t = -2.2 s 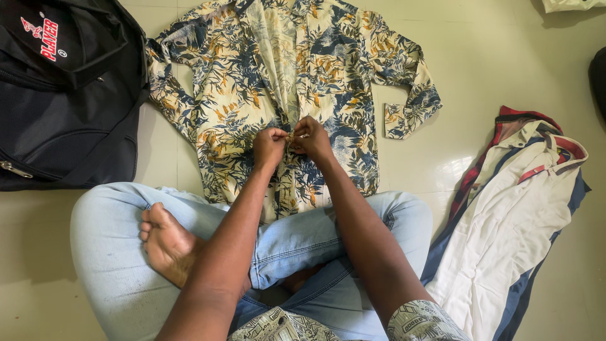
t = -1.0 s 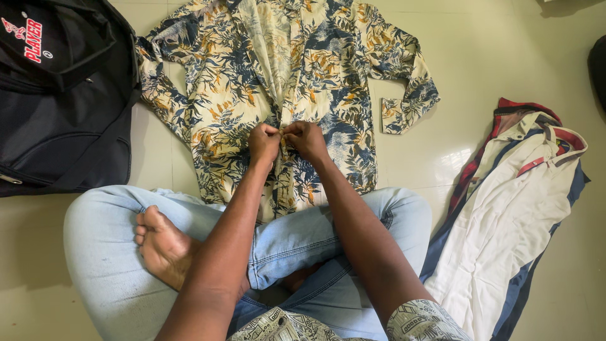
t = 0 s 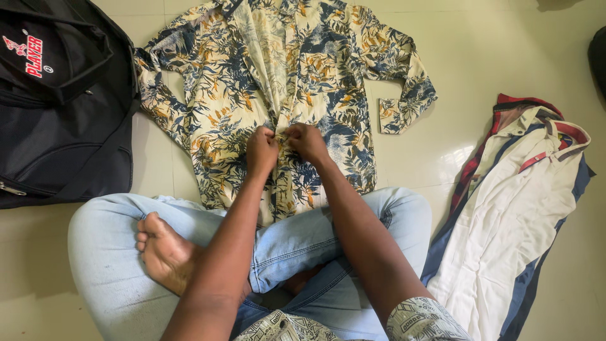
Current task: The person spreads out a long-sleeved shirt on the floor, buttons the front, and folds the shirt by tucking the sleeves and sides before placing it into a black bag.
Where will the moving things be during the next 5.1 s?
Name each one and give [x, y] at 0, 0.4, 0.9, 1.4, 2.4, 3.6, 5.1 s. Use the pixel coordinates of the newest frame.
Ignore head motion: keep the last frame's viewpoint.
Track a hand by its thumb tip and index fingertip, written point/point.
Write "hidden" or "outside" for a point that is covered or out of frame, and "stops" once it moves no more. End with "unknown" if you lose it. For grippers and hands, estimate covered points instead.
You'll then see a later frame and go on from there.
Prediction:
left hand: [276, 140]/[271, 134] [282, 167]/[254, 137] [277, 144]/[266, 128] [275, 135]/[267, 125] [276, 127]/[271, 124] stops
right hand: [291, 139]/[290, 134] [308, 160]/[328, 129] [283, 135]/[296, 126] [293, 125]/[296, 111] [282, 126]/[283, 126] [286, 130]/[293, 115] [285, 124]/[291, 115]

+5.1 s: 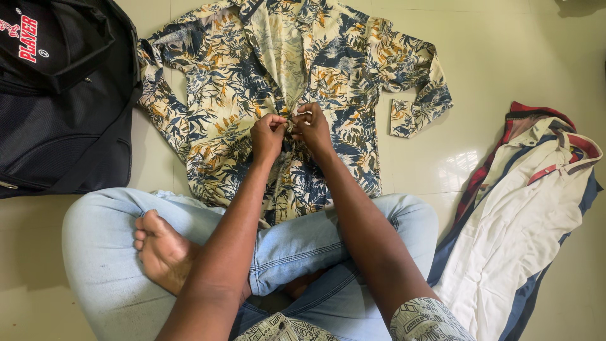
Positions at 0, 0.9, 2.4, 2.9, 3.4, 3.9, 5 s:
leaf-print long-sleeved shirt: [284, 106] [284, 106] [293, 121] [295, 115] [286, 120] stops
left hand: [284, 124]/[284, 121] [282, 122]/[281, 120] [300, 173]/[266, 138] [298, 170]/[271, 135] [279, 127]/[280, 114] [273, 132]/[277, 122] [286, 126]/[285, 125]
right hand: [294, 121]/[301, 112] [288, 127]/[291, 122] [320, 144]/[350, 107] [316, 149]/[327, 124] [293, 131]/[303, 122] [307, 127]/[302, 118] [293, 131]/[292, 127]

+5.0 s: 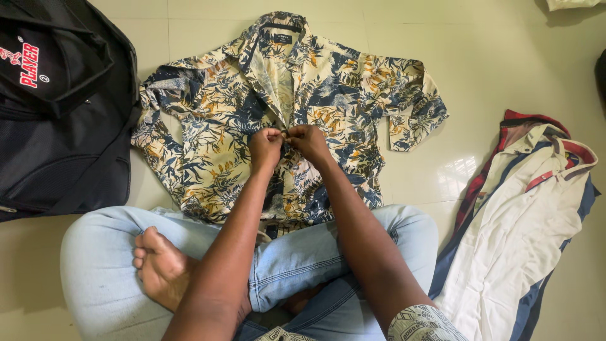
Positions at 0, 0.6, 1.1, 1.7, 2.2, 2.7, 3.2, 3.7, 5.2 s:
right hand: [289, 139]/[288, 135] [294, 135]/[296, 123] [294, 132]/[305, 123] [293, 131]/[306, 125] [296, 128]/[303, 123] [289, 133]/[294, 126] [288, 133]/[287, 129] [286, 135]/[287, 133] [294, 130]/[302, 124]

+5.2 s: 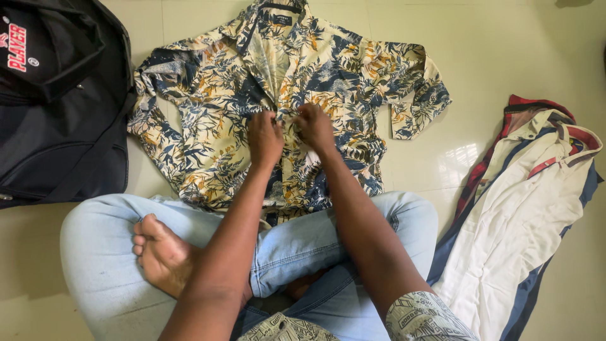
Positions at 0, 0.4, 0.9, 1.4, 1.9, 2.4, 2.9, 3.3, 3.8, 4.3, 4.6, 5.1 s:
leaf-print long-sleeved shirt: [282, 113] [285, 126] [289, 134] [277, 131] [283, 136] [280, 133] [278, 132] [279, 134] stops
left hand: [280, 126]/[271, 115] [297, 167]/[265, 131] [286, 157]/[264, 138] [275, 123]/[262, 122] [276, 126]/[272, 127] [279, 122]/[277, 123] [280, 121]/[277, 122] [278, 122]/[274, 120] [282, 125]/[281, 121] stops
right hand: [292, 121]/[300, 115] [312, 156]/[338, 113] [308, 139]/[317, 129] [281, 130]/[291, 125] [302, 132]/[298, 121] [281, 132]/[283, 130] [286, 126]/[284, 123] [291, 127]/[288, 122] [293, 128]/[290, 122] [291, 127]/[292, 117] stops

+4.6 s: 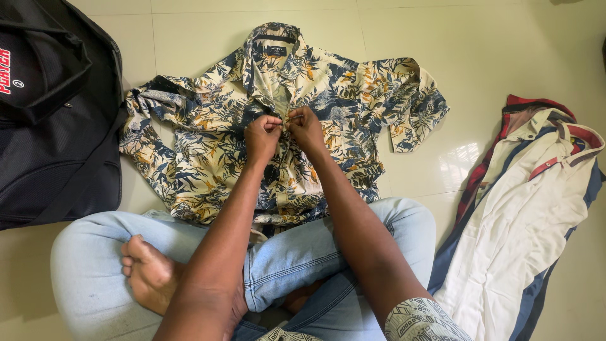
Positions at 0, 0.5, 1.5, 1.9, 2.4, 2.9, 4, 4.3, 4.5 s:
leaf-print long-sleeved shirt: [277, 134] [277, 136] [276, 135] [275, 135] [278, 131] [289, 146] [277, 154] stops
left hand: [280, 127]/[280, 121] [280, 127]/[279, 123] [274, 123]/[275, 122] [274, 122]/[272, 119] [281, 128]/[264, 111] [291, 172]/[256, 139] [266, 128]/[252, 120] [268, 132]/[257, 121] [269, 131]/[262, 125]
right hand: [288, 125]/[292, 116] [287, 125]/[290, 117] [280, 129]/[283, 122] [281, 128]/[279, 124] [293, 120]/[305, 107] [310, 162]/[335, 128] [287, 127]/[285, 122] [278, 133]/[280, 129] [283, 130]/[282, 128]

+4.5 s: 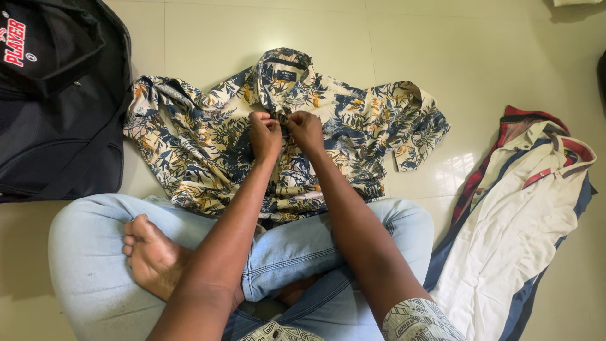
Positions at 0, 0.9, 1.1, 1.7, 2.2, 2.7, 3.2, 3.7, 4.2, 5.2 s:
left hand: [276, 122]/[269, 116] [286, 123]/[284, 119] [285, 124]/[284, 120] [284, 124]/[279, 118] [287, 120]/[287, 115] [286, 121]/[286, 117] [285, 121]/[285, 117] [286, 122]/[288, 120] [284, 120]/[284, 120] [283, 123]/[281, 121]
right hand: [289, 123]/[288, 121] [296, 122]/[289, 117] [291, 119]/[292, 117] [298, 119]/[296, 118] [295, 122]/[294, 113] [295, 123]/[295, 112] [299, 117]/[299, 108] [292, 123]/[298, 112] [288, 126]/[294, 120] [289, 127]/[290, 123]

